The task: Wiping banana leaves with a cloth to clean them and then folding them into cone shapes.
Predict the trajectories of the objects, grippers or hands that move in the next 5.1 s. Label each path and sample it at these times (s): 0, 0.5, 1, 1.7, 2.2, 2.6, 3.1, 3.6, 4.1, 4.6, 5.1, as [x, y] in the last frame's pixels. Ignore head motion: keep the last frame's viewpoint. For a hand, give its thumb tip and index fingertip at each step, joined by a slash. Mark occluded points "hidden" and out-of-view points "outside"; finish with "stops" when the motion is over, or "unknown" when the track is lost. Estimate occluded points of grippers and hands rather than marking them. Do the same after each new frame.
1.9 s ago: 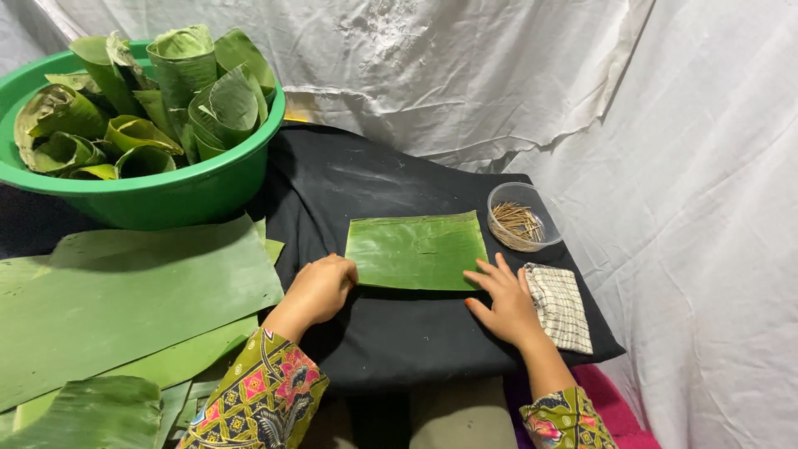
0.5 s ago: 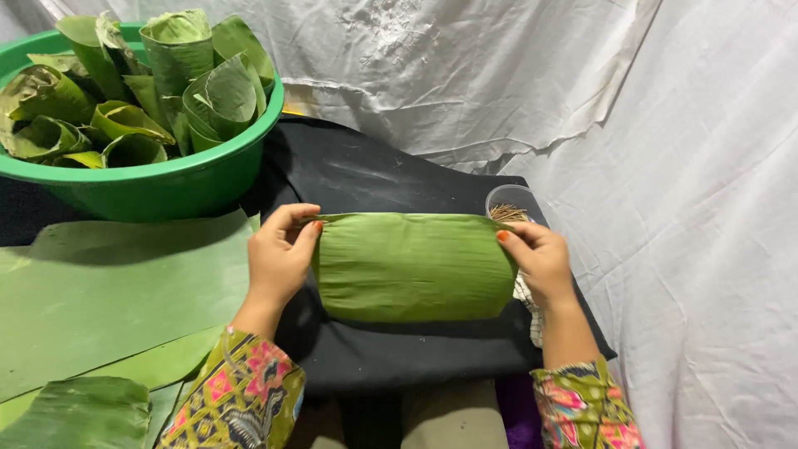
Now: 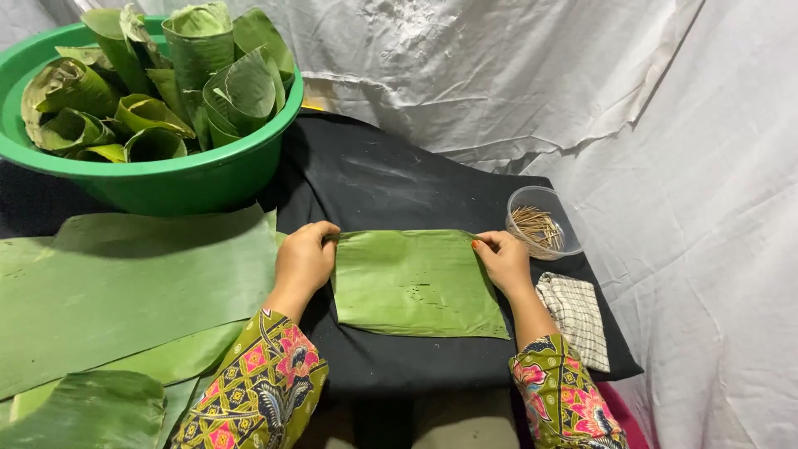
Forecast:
glossy green banana leaf: [414, 282] [413, 274] [416, 273] [410, 266] [406, 261] [407, 263] [412, 259] [416, 249] [401, 234] [403, 228] [411, 250]
left hand: [329, 245]/[339, 234] [333, 252]/[338, 245] [339, 258]/[341, 254] [332, 253]/[345, 247] [330, 250]/[339, 241] [340, 259]/[341, 248] [350, 252]/[351, 233] [349, 238]/[342, 228] [348, 237]/[330, 210] [380, 275]/[375, 217] [401, 300]/[377, 233]
right hand: [475, 245]/[475, 242] [472, 234]/[467, 229] [482, 221]/[477, 225] [450, 250]/[450, 231] [439, 256]/[437, 242] [438, 263]/[430, 245] [441, 267]/[429, 247] [434, 287]/[423, 257] [440, 250]/[448, 205] [442, 245]/[452, 199] [436, 261]/[437, 210]

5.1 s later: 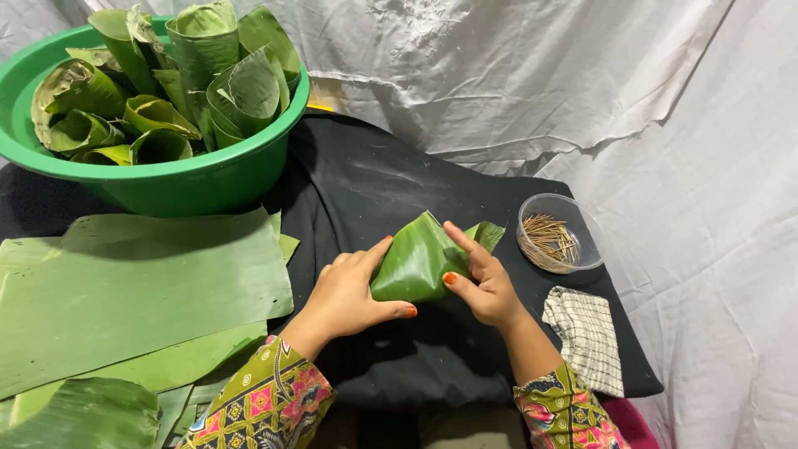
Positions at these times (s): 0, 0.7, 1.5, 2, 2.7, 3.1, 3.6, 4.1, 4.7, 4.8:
glossy green banana leaf: [420, 261] [419, 271] [422, 276] [424, 274] [429, 277] [431, 277] [435, 271] [449, 266] [442, 271] [441, 272]
left hand: [409, 312]/[387, 241] [415, 333]/[399, 234] [415, 338]/[414, 240] [408, 319]/[403, 277] [403, 292]/[397, 324] [402, 337]/[397, 327] [400, 320]/[405, 293] [403, 302]/[415, 283] [396, 284]/[394, 283] [393, 285]/[390, 284]
right hand: [446, 273]/[448, 220] [444, 295]/[432, 248] [436, 298]/[423, 249] [444, 289]/[436, 241] [450, 275]/[442, 235] [452, 279]/[443, 239] [466, 284]/[457, 243] [473, 275]/[474, 226] [459, 281]/[460, 230] [463, 285]/[459, 238]

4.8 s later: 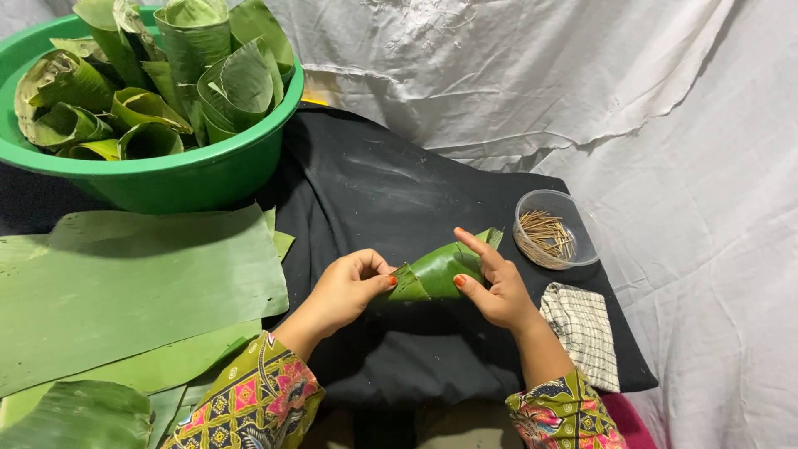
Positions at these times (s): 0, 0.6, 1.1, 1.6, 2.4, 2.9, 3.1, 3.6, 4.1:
glossy green banana leaf: [439, 271] [448, 288] [537, 211] [520, 211] [510, 217] [512, 215] [510, 215] [516, 208] [513, 207]
thin wooden toothpick: hidden hidden hidden hidden hidden hidden [571, 219] [545, 227] [542, 230]
left hand: [390, 283]/[387, 283] [407, 309]/[420, 301] [508, 255]/[510, 241] [524, 252]/[517, 245] [524, 254]/[514, 250] [525, 247]/[514, 244] [520, 246]/[507, 244] [518, 246]/[505, 240] [516, 246]/[502, 238]
right hand: [460, 283]/[457, 237] [472, 286]/[462, 241] [673, 213]/[672, 191] [592, 240]/[589, 241] [572, 241]/[575, 244] [579, 225]/[578, 229] [576, 220]/[575, 215] [555, 226]/[548, 228] [552, 230]/[550, 232]

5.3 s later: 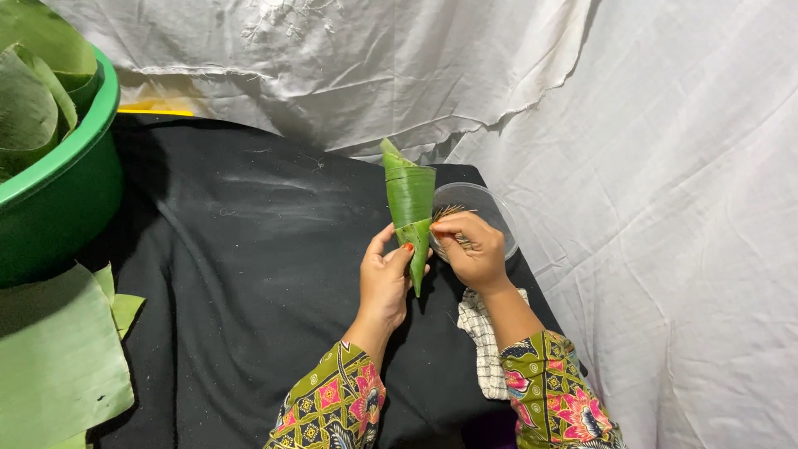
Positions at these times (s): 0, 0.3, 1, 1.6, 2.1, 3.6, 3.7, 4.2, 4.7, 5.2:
glossy green banana leaf: [410, 208] [410, 209] [409, 208] [410, 208] [411, 200] [415, 201] [415, 203] [417, 205] [414, 207] [434, 208]
thin wooden toothpick: [429, 226] [425, 227] [422, 228] [418, 228] [425, 231] [424, 235] [424, 235] [425, 238] [421, 236] [426, 252]
left hand: [410, 245]/[397, 227] [408, 247]/[398, 227] [408, 247]/[398, 226] [409, 250]/[398, 228] [409, 245]/[404, 227] [408, 242]/[405, 226] [406, 241]/[408, 227] [406, 244]/[408, 231] [433, 260]/[419, 228] [445, 272]/[433, 243]
right hand: [435, 227]/[433, 232] [432, 228]/[429, 232] [427, 229]/[424, 233] [425, 230]/[422, 234] [433, 232]/[440, 229] [426, 234]/[428, 233] [426, 234]/[429, 234] [428, 236]/[430, 235] [423, 240]/[425, 235] [443, 239]/[489, 166]

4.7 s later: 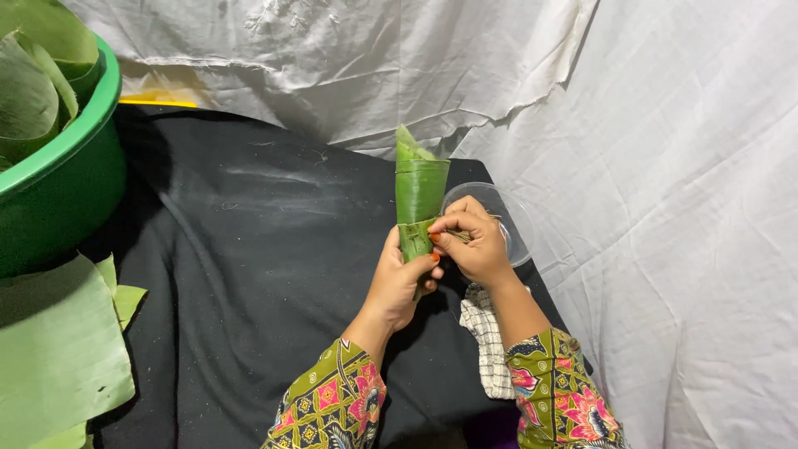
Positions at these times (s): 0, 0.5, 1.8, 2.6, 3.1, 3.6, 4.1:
glossy green banana leaf: [420, 202] [442, 203] [449, 221] [142, 244] hidden hidden hidden
thin wooden toothpick: [426, 232] [431, 248] hidden hidden hidden hidden hidden
left hand: [438, 256]/[424, 224] [451, 268]/[439, 239] [392, 263]/[398, 249] [220, 238]/[231, 222] [32, 108]/[41, 93] outside outside
right hand: [428, 236]/[430, 231] [449, 235]/[498, 162] [480, 215]/[516, 146] [385, 151]/[346, 115] [220, 17]/outside outside outside/[17, 10]

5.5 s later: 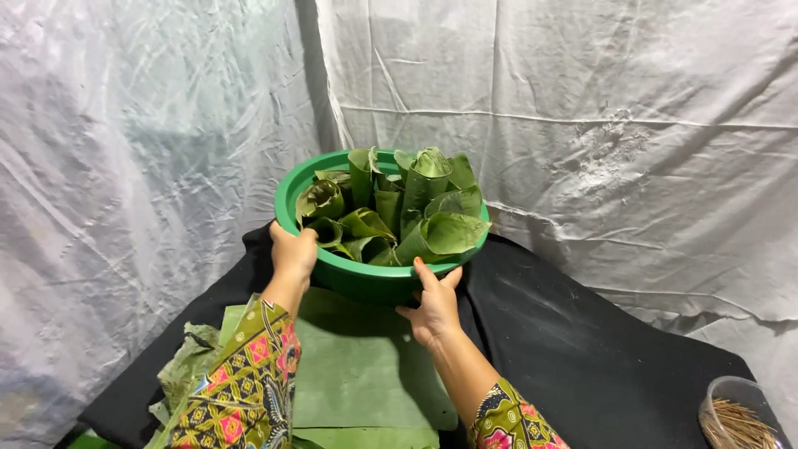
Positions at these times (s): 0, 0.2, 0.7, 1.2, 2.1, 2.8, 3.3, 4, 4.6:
pale matte banana leaf: [349, 372] [349, 372] [349, 372] [349, 372] [349, 372] [321, 362] [325, 364] [340, 364] [463, 367]
left hand: [311, 233]/[280, 220] [322, 242]/[290, 235] [336, 243]/[329, 252] [378, 261]/[364, 272] [292, 275]/[292, 260] [250, 398]/[222, 371] [250, 401]/[225, 381] [246, 375]/[242, 372] [357, 369]/[359, 355]
right hand: [416, 251]/[463, 262] [422, 248]/[470, 251] [449, 236]/[468, 223] [469, 232]/[476, 224] [468, 289]/[468, 272] [423, 361]/[429, 338] [417, 397]/[429, 356] [431, 418]/[435, 371] [556, 441]/[566, 393]

